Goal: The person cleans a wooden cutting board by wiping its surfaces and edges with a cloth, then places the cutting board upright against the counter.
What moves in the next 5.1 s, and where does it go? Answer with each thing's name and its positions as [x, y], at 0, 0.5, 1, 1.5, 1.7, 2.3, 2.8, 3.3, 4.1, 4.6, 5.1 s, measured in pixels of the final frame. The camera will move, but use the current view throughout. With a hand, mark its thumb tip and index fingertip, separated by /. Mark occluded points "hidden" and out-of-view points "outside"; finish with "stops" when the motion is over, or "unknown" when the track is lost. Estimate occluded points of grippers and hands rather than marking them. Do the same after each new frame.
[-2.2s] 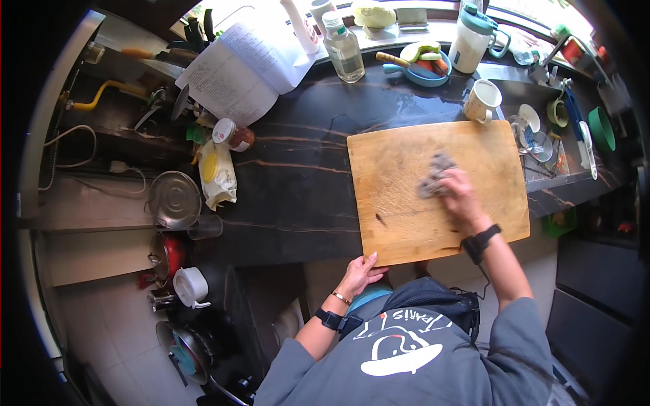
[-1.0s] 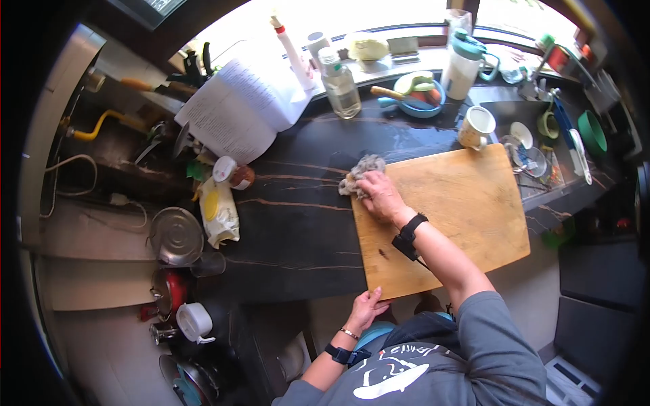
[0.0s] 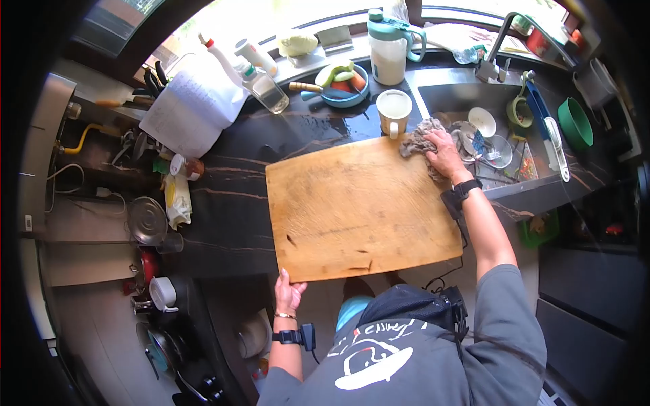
wooden cutting board: [362, 209] [360, 206] [360, 203] [361, 208] [362, 208] [361, 207] [350, 209] [349, 206] [341, 213] [352, 211] [352, 212]
grey cleaning cloth: [422, 140] [440, 238] [297, 272] [423, 247] [470, 233] [429, 177] [419, 143] [333, 154] [273, 266] [422, 246] [402, 225]
left hand: [281, 269]/[291, 265] [282, 268]/[291, 263] [279, 268]/[290, 262] [281, 268]/[292, 267] [281, 268]/[291, 266] [281, 268]/[288, 265] [282, 268]/[290, 266] [284, 268]/[292, 268] [254, 275]/[288, 262] [261, 268]/[292, 268] [283, 267]/[295, 266]
right hand: [430, 152]/[426, 137] [447, 265]/[440, 252] [316, 294]/[306, 292] [442, 274]/[430, 264] [478, 254]/[473, 240] [435, 186]/[430, 168] [413, 147]/[420, 132] [322, 166]/[320, 149] [289, 292]/[273, 284] [429, 274]/[425, 260] [435, 223]/[428, 198]

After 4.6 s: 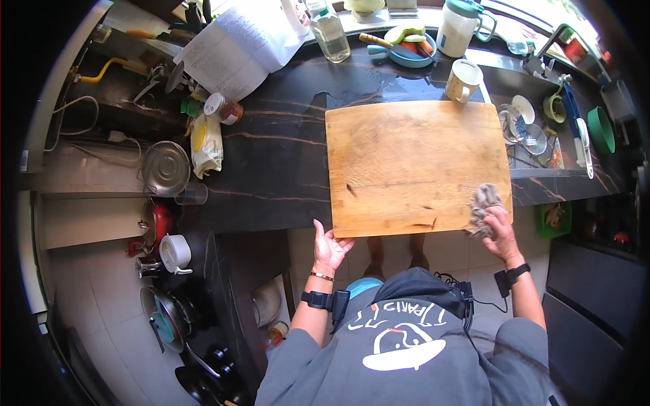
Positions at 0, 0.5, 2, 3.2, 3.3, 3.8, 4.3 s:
grey cleaning cloth: [484, 208] [472, 184] [485, 173] [471, 121] [466, 116] [450, 96] [470, 102]
cream and yellow mug: [463, 80] [463, 80] [463, 80] [463, 80] [463, 80] [455, 64] [453, 61]
left hand: [312, 220]/[344, 223] [338, 220]/[348, 221] [348, 220]/[350, 222] stops
right hand: [489, 236]/[487, 221] [501, 185]/[500, 161] [478, 177]/[488, 169] [479, 126]/[479, 114] [476, 121]/[476, 108] [457, 96]/[458, 84] [466, 102]/[474, 97]

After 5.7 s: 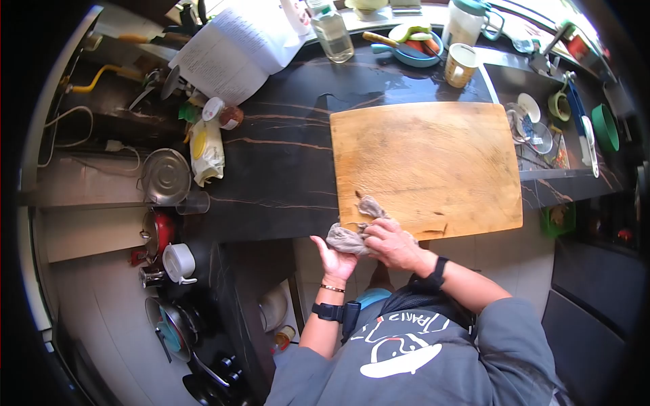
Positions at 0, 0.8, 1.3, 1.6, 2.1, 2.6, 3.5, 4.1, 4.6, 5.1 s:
wooden cutting board: [429, 171] [431, 171] [430, 169] [417, 153] [422, 155] [401, 189] [396, 192] [404, 192] [406, 191] [419, 194]
grey cleaning cloth: [355, 231] [540, 189] [495, 162] [476, 127] [358, 180] [406, 133] [309, 198] [409, 236] [503, 187] [551, 164]
left hand: [309, 237]/[343, 222] [340, 226]/[352, 222] [359, 221]/[356, 224] [362, 220]/[358, 224] [365, 224]/[358, 228] [336, 253]/[332, 253] [334, 262]/[336, 254] [298, 264]/[327, 258] [357, 275]/[322, 255] [329, 273]/[339, 242]
right hand: [372, 255]/[369, 243] [563, 184]/[550, 170] [500, 182]/[506, 163] [488, 135]/[491, 121] [362, 209]/[359, 200] [422, 140]/[422, 128] [309, 233]/[303, 221] [434, 265]/[428, 255] [516, 199]/[520, 187] [571, 194]/[577, 183]

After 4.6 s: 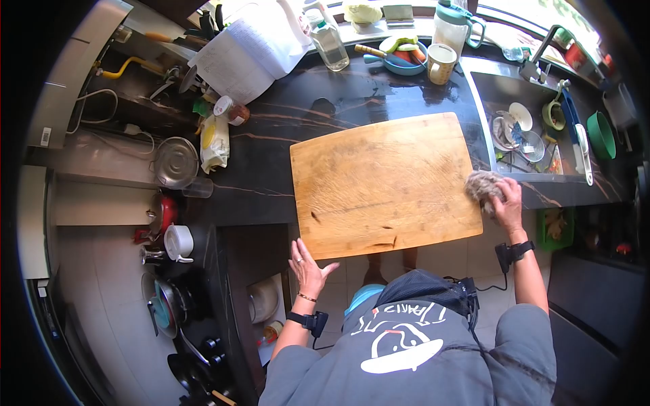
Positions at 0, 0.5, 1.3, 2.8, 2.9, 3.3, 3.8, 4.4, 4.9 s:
wooden cutting board: [385, 186] [389, 181] [386, 175] [288, 163] [251, 172] [159, 195] [134, 162] [137, 163] [141, 155]
grey cleaning cloth: [483, 188] [523, 157] [323, 207] [466, 149] stops
left hand: [335, 261]/[304, 238] [304, 251]/[313, 221] [263, 245]/[277, 219] [188, 214]/[180, 209] [153, 232]/[147, 230] [100, 265]/[100, 259] [91, 232]/[90, 227] [92, 219]/[93, 219] [97, 205]/[97, 209]
right hand: [492, 197]/[496, 185] [540, 183]/[546, 171] [310, 262]/[294, 253] [429, 97]/[428, 83] [386, 86]/[387, 67] [191, 97]/[204, 74] [128, 101]/[141, 81] [124, 107]/[134, 93] [128, 99]/[136, 89]

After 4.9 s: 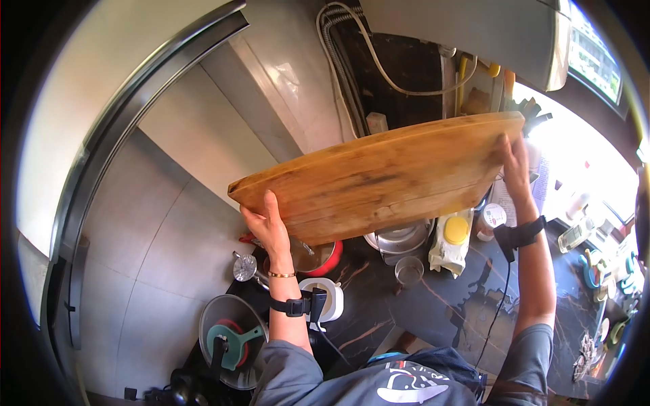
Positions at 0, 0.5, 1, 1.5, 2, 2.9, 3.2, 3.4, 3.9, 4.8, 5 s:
wooden cutting board: [381, 181] [378, 166] [379, 167] stops
left hand: [268, 192]/[251, 189] [295, 201]/[290, 201] [310, 206]/[296, 203] [317, 213]/[296, 206] [313, 217]/[278, 218] [374, 405]/[375, 402] outside outside outside outside [462, 405]/[462, 404]
right hand: [502, 136]/[499, 128] [476, 157]/[478, 148] [472, 149]/[480, 147] [466, 164]/[489, 155] [471, 175]/[495, 162] outside/[495, 405] outside outside outside outside outside

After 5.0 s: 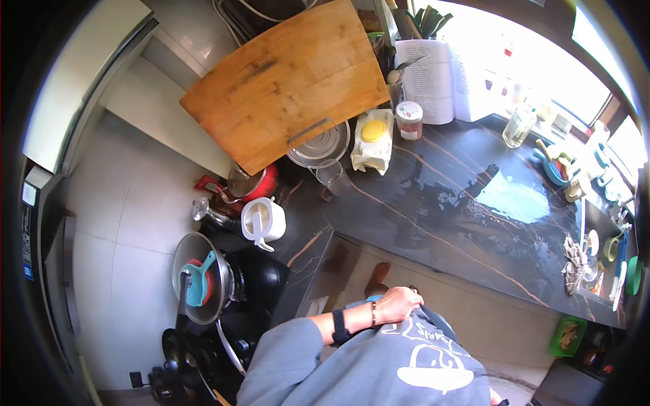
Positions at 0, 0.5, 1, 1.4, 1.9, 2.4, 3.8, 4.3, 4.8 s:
left hand: [416, 308]/[417, 306] [351, 273]/[352, 265] outside/[196, 396] outside outside/[199, 403] outside/[115, 387] [238, 135]/[232, 139] [241, 139]/[220, 146] [247, 136]/[223, 143]
right hand: [459, 380]/[463, 362] [476, 358]/[479, 315] [435, 357]/[443, 325] [424, 352]/[428, 321] [440, 354]/[436, 320] [587, 313]/[551, 230] [367, 238]/[366, 228] [413, 242]/[411, 229] [397, 237]/[399, 214]

